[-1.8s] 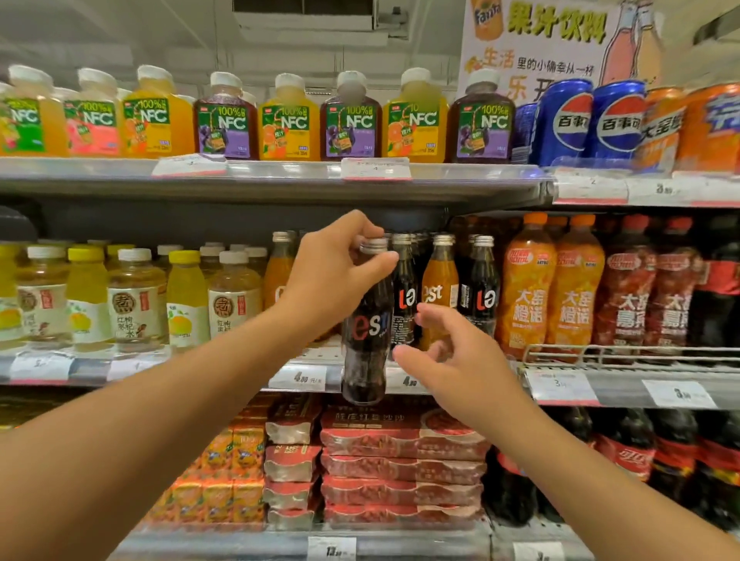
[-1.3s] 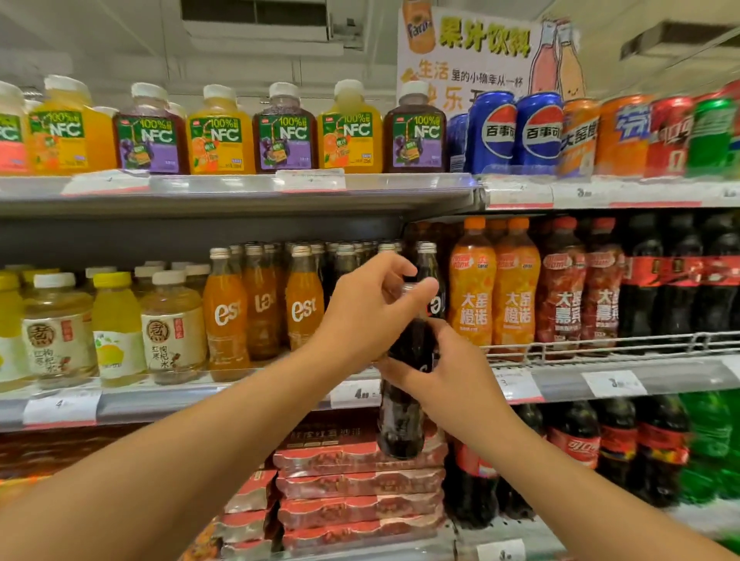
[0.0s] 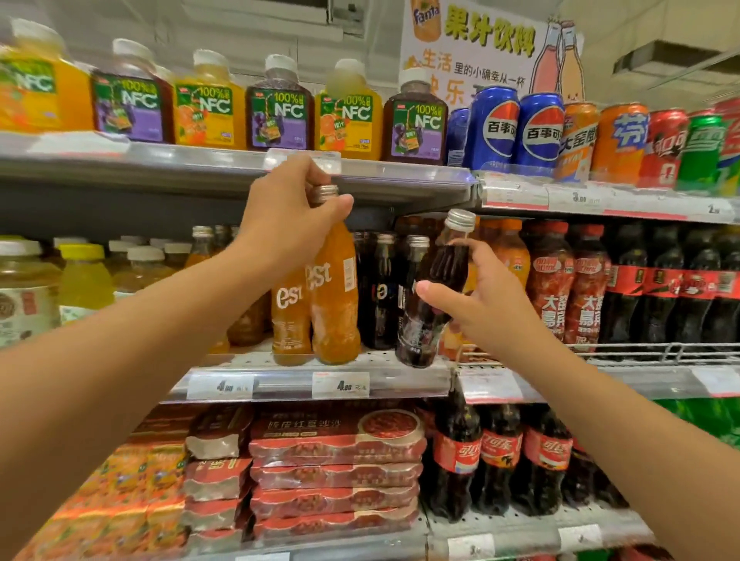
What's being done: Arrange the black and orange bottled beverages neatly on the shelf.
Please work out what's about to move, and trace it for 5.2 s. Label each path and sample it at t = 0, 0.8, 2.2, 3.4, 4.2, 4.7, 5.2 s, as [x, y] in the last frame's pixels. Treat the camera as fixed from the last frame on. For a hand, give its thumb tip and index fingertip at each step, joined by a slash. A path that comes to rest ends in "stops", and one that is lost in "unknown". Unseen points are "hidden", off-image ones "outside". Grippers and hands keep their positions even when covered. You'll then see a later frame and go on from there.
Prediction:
black est cola glass bottle: [435, 291] [380, 297] [374, 301] [356, 299] stops
orange est soda glass bottle: [332, 278] [246, 345] [257, 361] [229, 282] [238, 295] [245, 299] [249, 291]
left hand: [350, 190]/[330, 183] [274, 264]/[256, 256] [289, 283]/[272, 273] [162, 358]/[167, 335] [142, 418]/[164, 385] [144, 418]/[167, 385] [153, 359]/[170, 345]
right hand: [418, 282]/[439, 250] [359, 291]/[392, 244] [359, 252]/[385, 244] [207, 244]/[240, 233] [214, 267]/[250, 254] [221, 270]/[272, 228] [248, 240]/[248, 211]

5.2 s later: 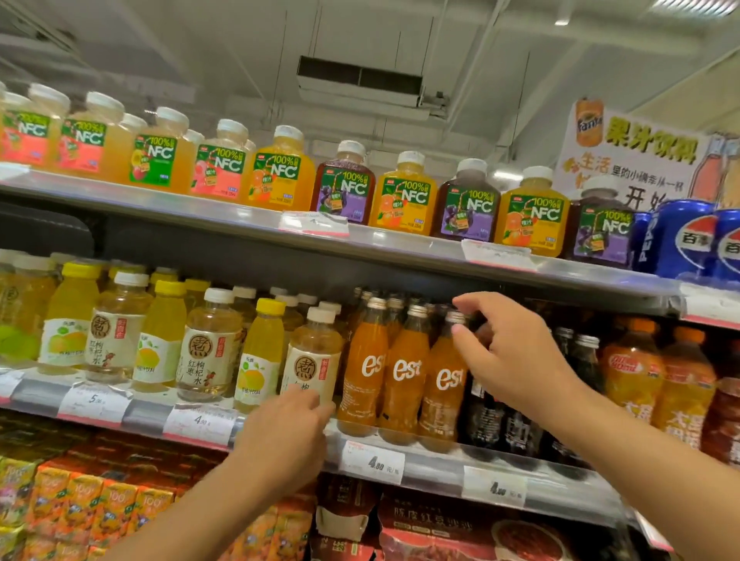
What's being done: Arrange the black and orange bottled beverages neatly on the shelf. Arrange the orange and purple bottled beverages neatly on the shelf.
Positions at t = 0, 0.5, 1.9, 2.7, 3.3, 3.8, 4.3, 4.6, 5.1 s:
orange NFC juice bottle: [533, 216] [533, 216] [538, 214] [361, 212] [252, 178] [248, 178] [244, 174] [335, 172] [422, 213]
purple NFC grape juice bottle: [343, 187] [343, 187] [343, 187] [343, 187] [343, 187] [353, 192] [364, 181] [487, 194] [545, 220]
left hand: [329, 425]/[337, 411] [360, 273]/[379, 215] [366, 285]/[379, 225] [368, 227]/[356, 195] [248, 172]/[253, 165] [239, 171]/[250, 164] [246, 171]/[252, 167] [339, 180]/[336, 164] [437, 210]/[423, 202]
right hand: [451, 328]/[448, 298] [508, 284]/[512, 263] [521, 218]/[566, 175] [374, 184]/[382, 185] [332, 143]/[359, 132] [332, 151]/[360, 163] [342, 126]/[376, 146] [461, 129]/[497, 155] [536, 162]/[575, 171]

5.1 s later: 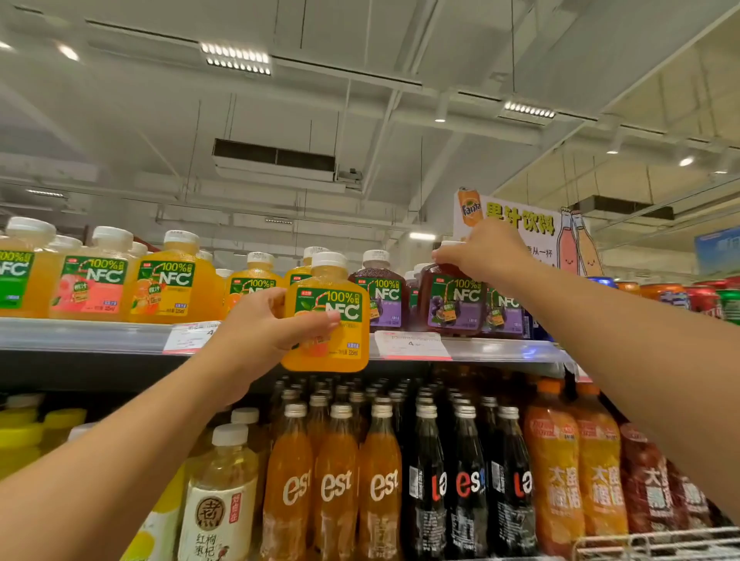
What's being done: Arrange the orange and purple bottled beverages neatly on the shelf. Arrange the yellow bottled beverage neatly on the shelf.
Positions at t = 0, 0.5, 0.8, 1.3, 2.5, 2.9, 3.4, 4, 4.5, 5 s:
orange NFC juice bottle: [327, 318] [326, 317] [324, 318] [322, 318] [236, 287] [247, 290] [242, 286] stops
purple NFC grape juice bottle: [451, 296] [438, 301] [439, 300] [408, 290] stops
left hand: [340, 318]/[329, 303] [337, 314]/[330, 301] [337, 314]/[328, 301] [336, 316]/[326, 302] [113, 391]/[130, 348] [119, 403]/[136, 345] [121, 406]/[137, 345] [114, 402]/[136, 328] [29, 429]/[81, 334] outside
right hand: [432, 251]/[466, 257] [420, 265]/[444, 267] [419, 266]/[442, 271] [386, 240]/[399, 250] [227, 235]/[259, 247] [239, 244]/[261, 255] [137, 302]/[190, 261] [140, 319]/[147, 295] [138, 382]/[159, 338] [141, 396]/[151, 344]

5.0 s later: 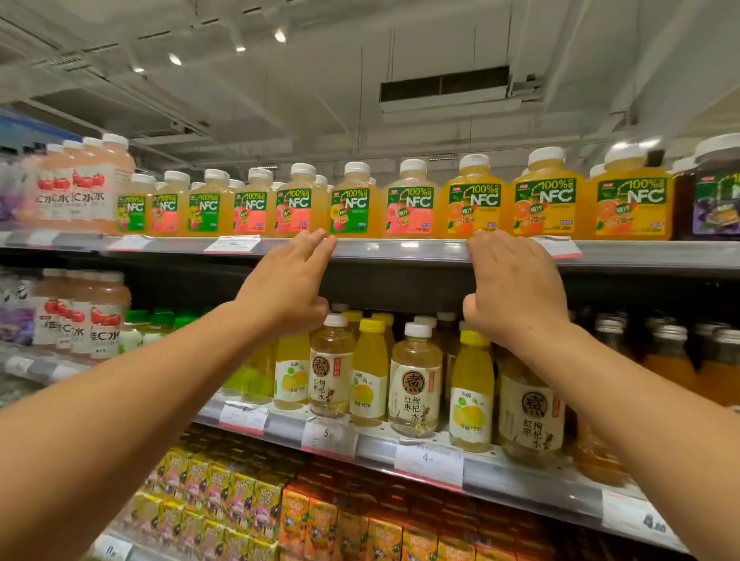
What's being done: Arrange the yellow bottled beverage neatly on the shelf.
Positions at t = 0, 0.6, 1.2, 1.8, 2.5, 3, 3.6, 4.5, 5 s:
yellow-capped lemon drink bottle: [472, 391] [472, 391] [472, 391] [467, 390] [360, 421] [253, 419] [219, 413] [305, 430] [286, 420]
white-capped red date drink bottle: [331, 367] [331, 367] [331, 367] [331, 367] [331, 367] [331, 367] [324, 364] [457, 359] [472, 383]
left hand: [325, 296]/[334, 228] [322, 310]/[333, 249] [308, 385]/[339, 336] [330, 443]/[344, 407] [373, 427]/[370, 374] [259, 409]/[258, 377] [220, 404]/[225, 372] [318, 422]/[315, 387] [300, 414]/[305, 373]
right hand: [475, 300]/[473, 257] [518, 310]/[483, 239] [479, 360]/[462, 313] [443, 356]/[463, 330] [336, 376]/[356, 354] [312, 315]/[332, 293] [304, 327]/[328, 322] [427, 310]/[446, 298] [449, 333]/[469, 321]

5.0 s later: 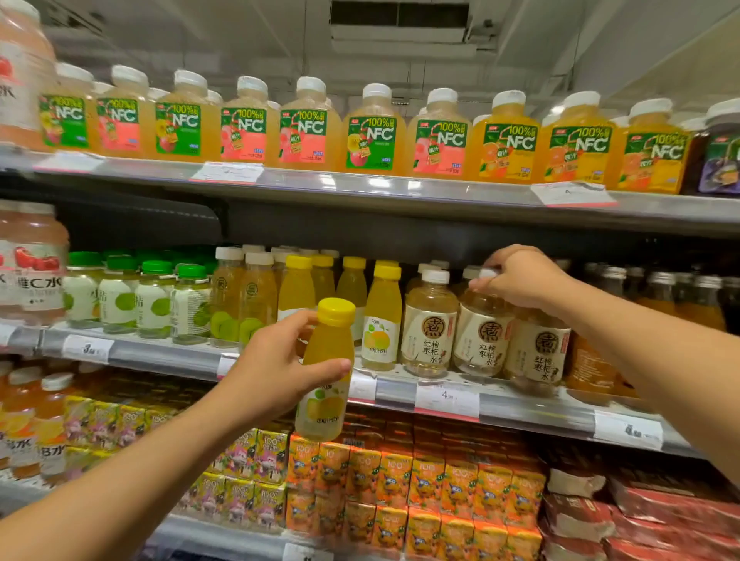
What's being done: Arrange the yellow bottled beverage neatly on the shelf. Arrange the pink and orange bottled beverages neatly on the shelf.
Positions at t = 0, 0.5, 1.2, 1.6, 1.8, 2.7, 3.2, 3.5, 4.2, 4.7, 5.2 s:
yellow-capped lemon drink bottle: [326, 369] [346, 378] [327, 368] [335, 285] [335, 294] [342, 314] [341, 325] stops
left hand: [353, 362]/[342, 320] [371, 368]/[360, 335] [349, 357]/[346, 319] [260, 374]/[264, 336] [254, 375]/[269, 340] [246, 379]/[273, 338] [216, 364]/[230, 325] [187, 309]/[200, 263] [147, 230]/[153, 160] [143, 226]/[152, 161] [121, 145]/[139, 111]
right hand: [469, 280]/[483, 268] [468, 285]/[488, 274] [314, 318]/[318, 287] [324, 239]/[340, 214] [325, 250]/[340, 227] [331, 273]/[345, 256] [297, 227]/[285, 206] [274, 218]/[271, 178] [273, 227]/[275, 183] [270, 223]/[274, 178] [215, 207]/[227, 160]

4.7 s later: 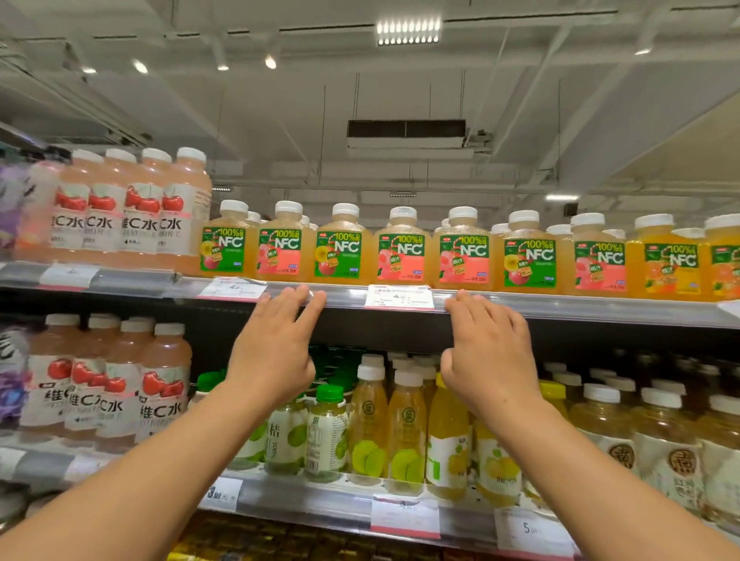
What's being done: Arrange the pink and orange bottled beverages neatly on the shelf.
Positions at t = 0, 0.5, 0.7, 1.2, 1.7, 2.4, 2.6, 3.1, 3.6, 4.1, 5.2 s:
pink-label NFC peach juice bottle: [282, 244] [282, 244] [282, 244] [277, 243] [264, 244] [456, 370] [568, 386] outside outside outside outside
pink-label NFC peach juice bottle: [595, 258] [595, 258] [595, 258] [595, 258] [595, 258] [595, 258] [595, 258] [595, 258] [595, 258] [592, 260] [613, 258]
left hand: [306, 352]/[321, 286] [300, 274]/[313, 242] [295, 231]/[291, 193] [295, 213]/[279, 197] [286, 212]/[271, 178] [480, 319]/[458, 261] [590, 423]/[540, 322] outside [643, 263]/[642, 255] [595, 243]/[594, 198] [648, 202]/[626, 183]
right hand: [449, 348]/[445, 300] [390, 332]/[396, 284] [391, 342]/[397, 289] [392, 339]/[393, 286] [382, 342]/[392, 288] [456, 386]/[478, 343] [570, 406]/[581, 359] outside outside outside outside/[733, 310]

